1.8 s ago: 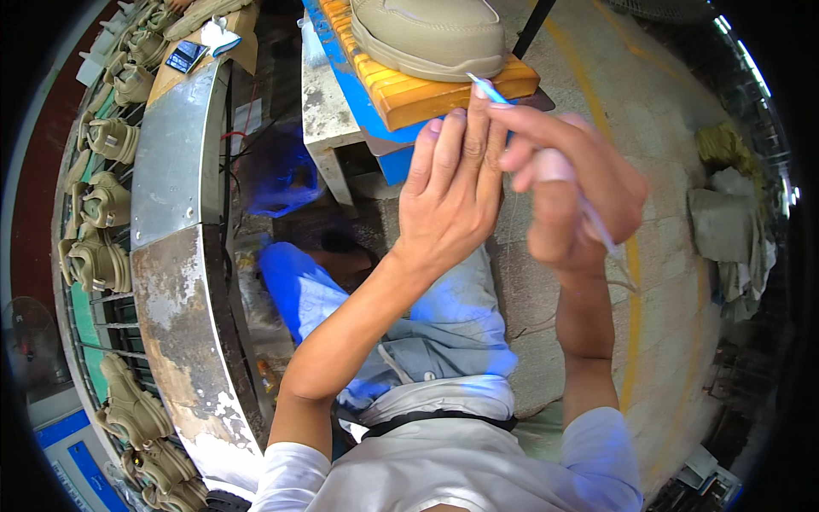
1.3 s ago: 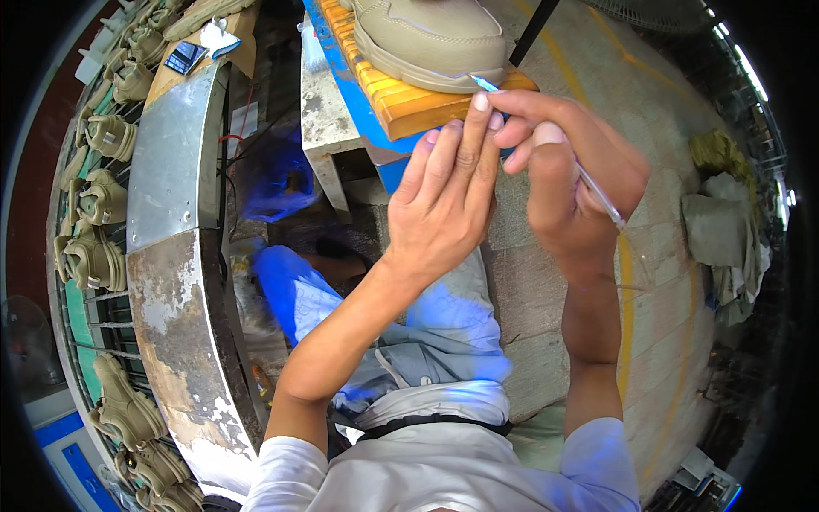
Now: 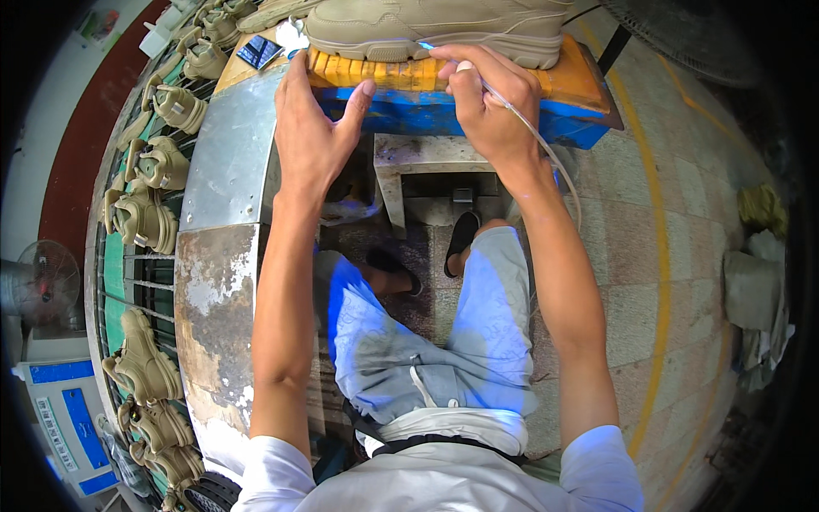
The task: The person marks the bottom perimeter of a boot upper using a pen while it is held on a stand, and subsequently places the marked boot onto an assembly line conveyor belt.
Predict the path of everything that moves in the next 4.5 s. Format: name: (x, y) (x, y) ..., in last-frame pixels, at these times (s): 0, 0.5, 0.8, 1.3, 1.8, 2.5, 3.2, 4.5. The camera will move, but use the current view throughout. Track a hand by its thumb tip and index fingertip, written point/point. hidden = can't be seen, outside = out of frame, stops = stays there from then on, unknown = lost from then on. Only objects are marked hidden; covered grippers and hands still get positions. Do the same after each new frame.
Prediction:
blue-tipped marking pen: (476, 79) (567, 102) (535, 116) (489, 84) (543, 88) (587, 108) (666, 144) hidden
beige boot upper: (435, 18) (450, 6) (470, 18) (475, 15) (486, 15) (486, 15) (486, 15) (203, 190)
beige rubber sole: (433, 51) (453, 52) (468, 86) (484, 56) (484, 57) (484, 57) (484, 57) (447, 27)
orange and blue rotating stand: (448, 97) (447, 98) (459, 122) (466, 94) (474, 92) stops
left hand: (374, 88)/(299, 54) (340, 63)/(299, 25) (421, 176)/(420, 169) (331, 103)/(327, 86) (314, 100)/(326, 84) (306, 76)/(322, 66) (296, 75)/(305, 62) (105, 185)/(135, 155)
right hand: (453, 66)/(437, 54) (553, 90)/(537, 73) (526, 113)/(502, 90) (478, 77)/(461, 57) (531, 80)/(518, 63) (581, 94)/(566, 79) (670, 146)/(655, 113) (493, 70)/(520, 32)

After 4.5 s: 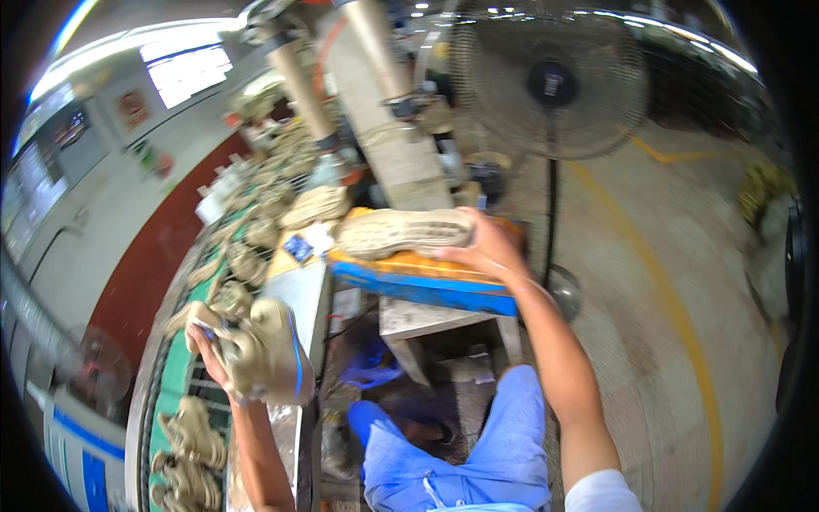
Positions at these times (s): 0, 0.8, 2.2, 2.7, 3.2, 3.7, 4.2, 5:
blue-tipped marking pen: hidden hidden (478, 212) (488, 206) (482, 207) (398, 326) (324, 421) hidden
beige boot upper: (262, 352) (220, 400) (217, 357) stops
beige rubber sole: (403, 232) (424, 220) (172, 324) (172, 357) stops
beige boot with sole: (189, 480) (189, 480) (189, 480) (189, 480) (172, 460) (180, 497) (238, 463) (428, 212)
orange and blue rotating stand: (422, 273) (423, 272) (425, 261) (437, 256) (428, 255) (426, 274) stops
left hand: (188, 331)/(209, 317) (230, 409)/(202, 409) (153, 357)/(166, 360) (206, 480)/(192, 485) (201, 443)/(192, 454) (228, 498)/outside (225, 494)/(229, 486) (361, 207)/(354, 200)
right hand: (438, 254)/(455, 212) (467, 237)/(477, 201) (471, 246)/(466, 222) (486, 235)/(479, 217) (477, 244)/(473, 228) (413, 354)/(402, 355) (330, 480)/(305, 432) (465, 249)/(481, 207)

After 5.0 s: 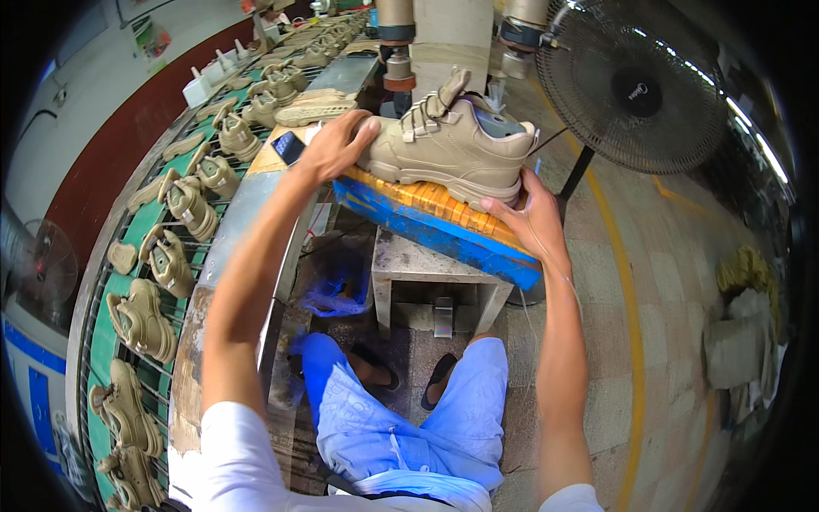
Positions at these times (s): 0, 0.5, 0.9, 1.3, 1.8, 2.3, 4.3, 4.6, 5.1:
blue-tipped marking pen: hidden hidden hidden hidden hidden (526, 273) (427, 271) (420, 212) (481, 212)
beige boot with sole: (445, 151) (444, 148) (453, 146) (433, 146) (423, 148) (427, 228) (398, 194) (404, 160) (414, 153)
orange and blue rotating stand: (435, 224) (435, 224) (435, 224) (435, 224) (435, 224) (424, 269) (397, 248) (415, 218) (419, 214)
left hand: (377, 124)/(366, 114) (394, 178)/(382, 127) (408, 173)/(390, 129) (356, 174)/(351, 121) (353, 183)/(349, 134) (410, 293)/(400, 251) (331, 270)/(335, 240) (313, 211)/(315, 198) (355, 218)/(309, 171)
right hand: (482, 203)/(508, 167) (485, 202)/(497, 149) (487, 197)/(502, 152) (492, 174)/(502, 148) (538, 169)/(535, 147) (544, 285)/(529, 268) (413, 254)/(403, 246) (410, 208)/(399, 199) (473, 205)/(462, 192)

